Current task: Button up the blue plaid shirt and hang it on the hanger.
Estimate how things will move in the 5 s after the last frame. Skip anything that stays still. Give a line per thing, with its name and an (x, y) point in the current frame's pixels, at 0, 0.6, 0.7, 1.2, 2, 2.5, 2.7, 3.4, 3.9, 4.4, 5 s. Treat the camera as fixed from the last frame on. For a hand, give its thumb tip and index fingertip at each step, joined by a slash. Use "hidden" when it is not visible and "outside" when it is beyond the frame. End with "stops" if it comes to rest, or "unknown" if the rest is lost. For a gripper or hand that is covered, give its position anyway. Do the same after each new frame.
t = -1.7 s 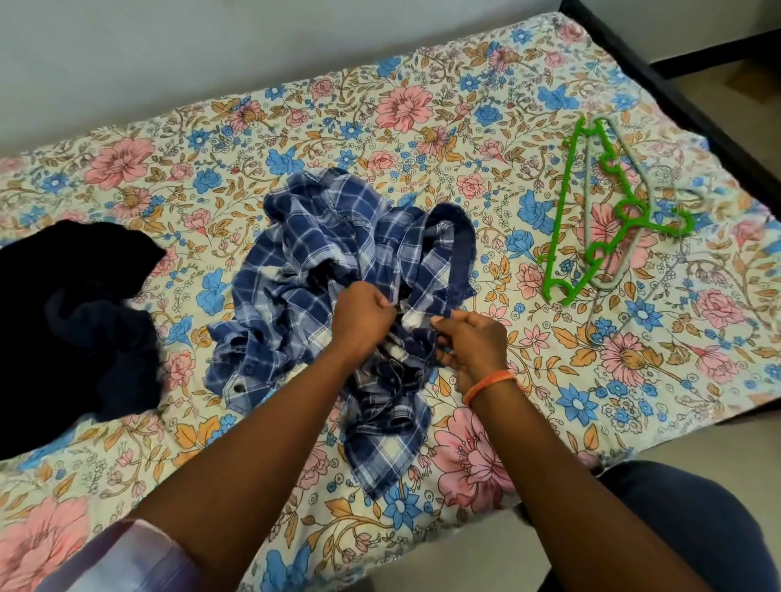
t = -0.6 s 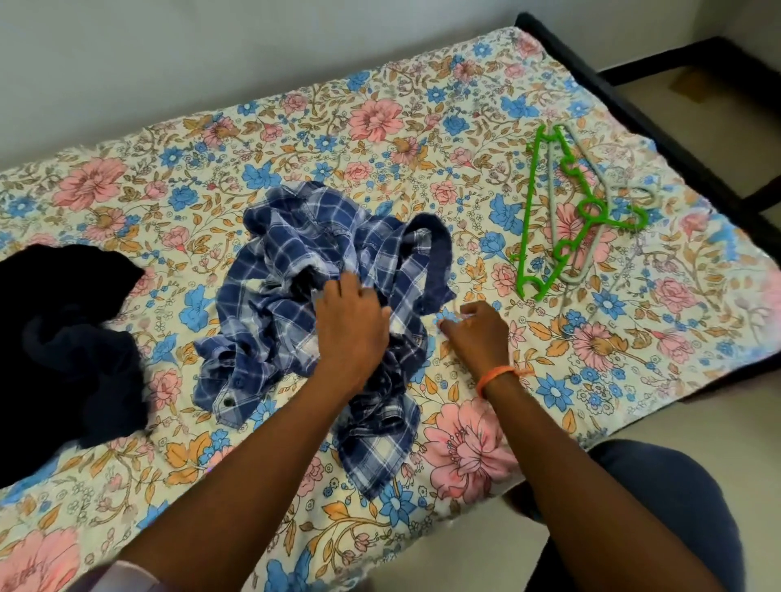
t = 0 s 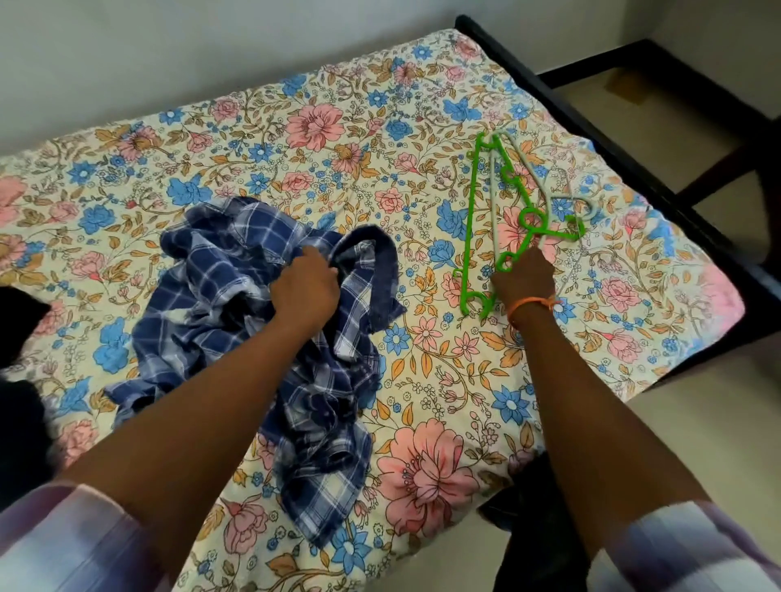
blue plaid shirt: (278, 327) (276, 329) (275, 330) (278, 358) (105, 351) (97, 356) (95, 350) (144, 360) (202, 292) (282, 341) (300, 349)
green plastic hanger: (503, 225) (437, 310) (435, 311) (468, 156) (175, 132) (210, 138) (211, 150) (266, 179) (325, 182) (396, 238) (415, 294)
left hand: (329, 267)/(312, 264) (317, 258)/(315, 285) (320, 250)/(315, 277) (300, 220)/(275, 254) outside outside outside (75, 128)/(38, 66) (264, 341)/(243, 356) (228, 421)/(211, 415) (272, 429)/(238, 418)
right hand: (498, 274)/(522, 263) (442, 301)/(485, 281) (446, 306)/(484, 293) (492, 173)/(511, 186) (255, 177)/(289, 177) (276, 203)/(310, 206) (271, 215)/(313, 210) (216, 153)/(250, 134) (292, 148)/(284, 104) (394, 207)/(389, 180) (430, 285)/(427, 267)

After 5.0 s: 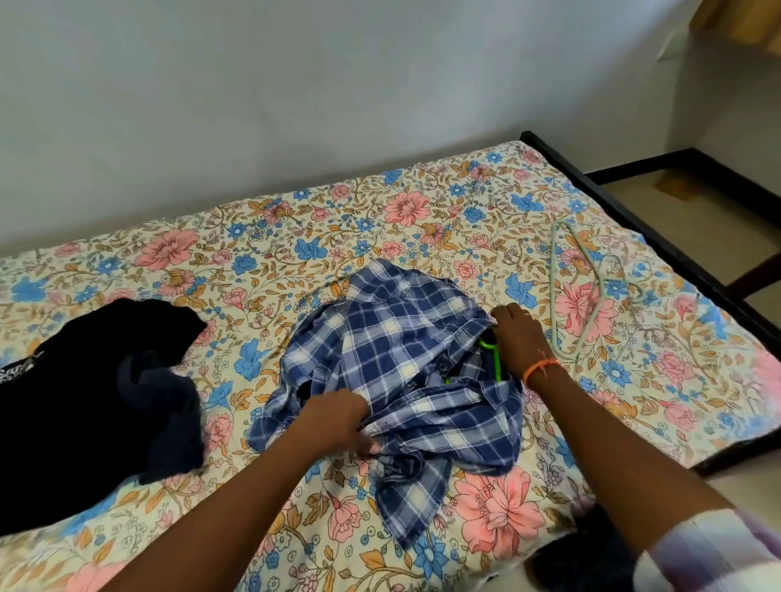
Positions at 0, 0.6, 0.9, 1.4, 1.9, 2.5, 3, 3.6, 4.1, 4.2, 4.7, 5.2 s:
left hand: (373, 439)/(350, 426) (403, 383)/(409, 385) (403, 386)/(406, 387) (399, 376)/(403, 377) (397, 384)/(393, 396) (415, 388)/(420, 400) (417, 393)/(415, 405) (424, 393)/(423, 396) (426, 401)/(424, 412) (420, 409)/(414, 417) (446, 378)/(450, 384) (462, 381)/(462, 388)
right hand: (503, 339)/(501, 325) (431, 416)/(429, 405) (427, 407)/(422, 408) (425, 412)/(425, 413) (433, 396)/(437, 402) (423, 398)/(421, 391) (422, 394)/(424, 388) (427, 396)/(428, 390) (442, 406)/(440, 397) (460, 407)/(454, 397) (483, 398)/(487, 401) (474, 397)/(475, 395)

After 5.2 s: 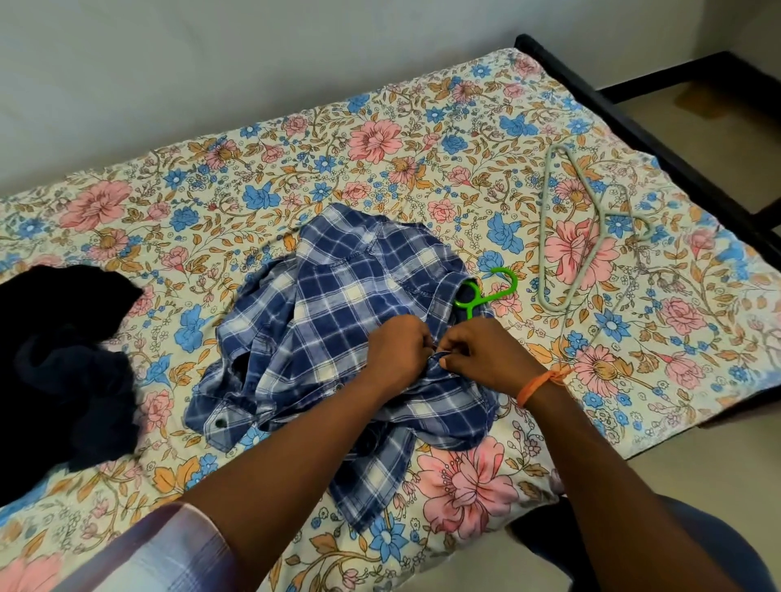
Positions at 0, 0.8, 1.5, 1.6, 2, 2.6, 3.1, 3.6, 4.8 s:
left hand: (429, 344)/(429, 351) (427, 342)/(428, 351) (434, 337)/(435, 349) (433, 334)/(429, 349) (422, 333)/(419, 347) (424, 340)/(425, 347) (428, 327)/(423, 343) (428, 324)/(418, 336) (431, 328)/(432, 329)
right hand: (440, 363)/(440, 361) (439, 349)/(434, 345) (437, 343)/(424, 329) (441, 346)/(426, 331) (435, 334)/(434, 333) (434, 338)/(431, 329) (436, 334)/(432, 328) (440, 329)/(441, 330) (445, 327)/(449, 342)

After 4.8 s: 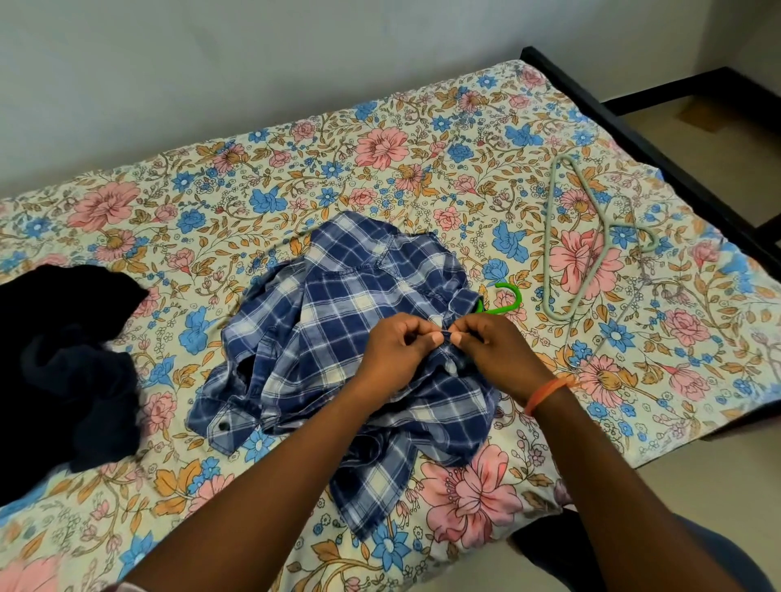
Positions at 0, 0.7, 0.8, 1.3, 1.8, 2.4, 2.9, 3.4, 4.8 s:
blue plaid shirt: (349, 344) (347, 346) (349, 344) (347, 344) (351, 344) (328, 356) (321, 344) (311, 347) (328, 347)
left hand: (437, 334)/(438, 336) (441, 333)/(442, 348) (442, 332)/(441, 352) (410, 338)/(413, 339) (368, 487)/(337, 469) (300, 492)/(302, 510) (132, 438)/(133, 404) (362, 434)/(352, 398) (301, 263)/(304, 279)
right hand: (451, 334)/(456, 349) (453, 333)/(447, 343) (456, 331)/(446, 338) (455, 328)/(457, 334) (374, 412)/(390, 413) (360, 414)/(370, 396) (402, 434)/(421, 391) (405, 357)/(426, 385) (394, 397)/(395, 380)

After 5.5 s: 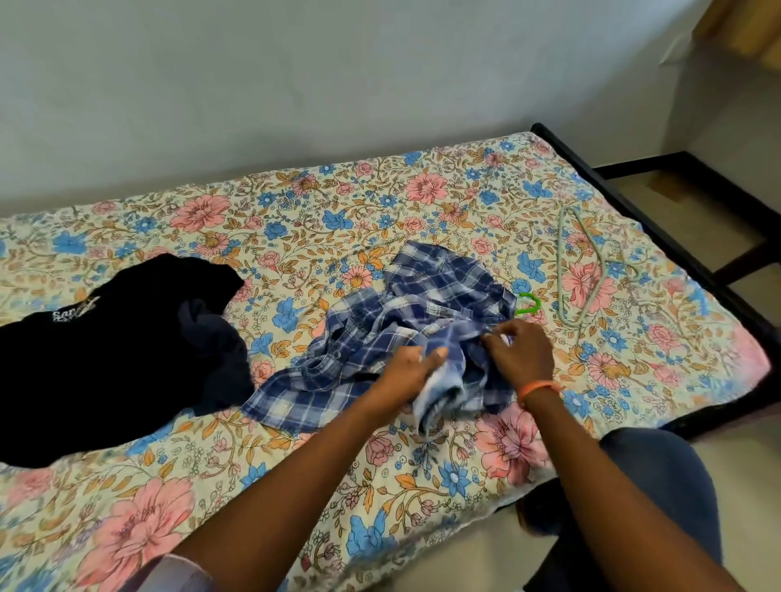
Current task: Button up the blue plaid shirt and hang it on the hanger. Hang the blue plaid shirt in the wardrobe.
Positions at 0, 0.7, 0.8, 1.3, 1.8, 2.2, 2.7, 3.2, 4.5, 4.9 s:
blue plaid shirt: (409, 336) (399, 331) (398, 329) (397, 336) (400, 336) (412, 340) (430, 346) (452, 342) hidden hidden
green plastic hanger: (525, 305) (525, 305) (525, 305) (525, 305) (525, 305) (525, 305) (530, 302) (551, 285) hidden hidden
left hand: (444, 351)/(445, 374) (404, 376)/(418, 393) (387, 350)/(404, 376) (357, 358)/(361, 351) (367, 358)/(370, 359) (385, 355)/(383, 340) (426, 304)/(405, 319) (409, 303)/(404, 288) unknown
right hand: (482, 336)/(494, 339) (404, 391)/(395, 360) (394, 357)/(399, 359) (393, 324)/(388, 332) (408, 366)/(407, 367) (423, 358)/(425, 364) (521, 313)/(540, 305) (570, 265)/(562, 271) unknown

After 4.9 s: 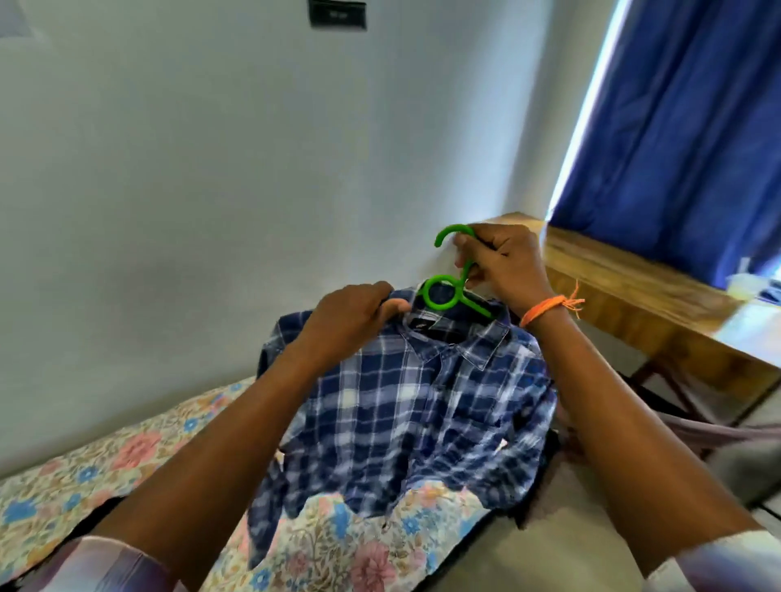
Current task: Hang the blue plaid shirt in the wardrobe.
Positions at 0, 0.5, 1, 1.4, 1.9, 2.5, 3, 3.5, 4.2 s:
blue plaid shirt: (409, 415) (586, 422) (728, 389) outside outside outside outside outside outside
green plastic hanger: (451, 293) (646, 266) outside outside outside outside outside outside hidden
left hand: (409, 301)/(381, 307) (584, 275)/(555, 275) (766, 250)/(704, 260) outside outside outside outside outside outside
right hand: (459, 237)/(454, 253) (690, 319)/(682, 289) outside outside outside outside unknown

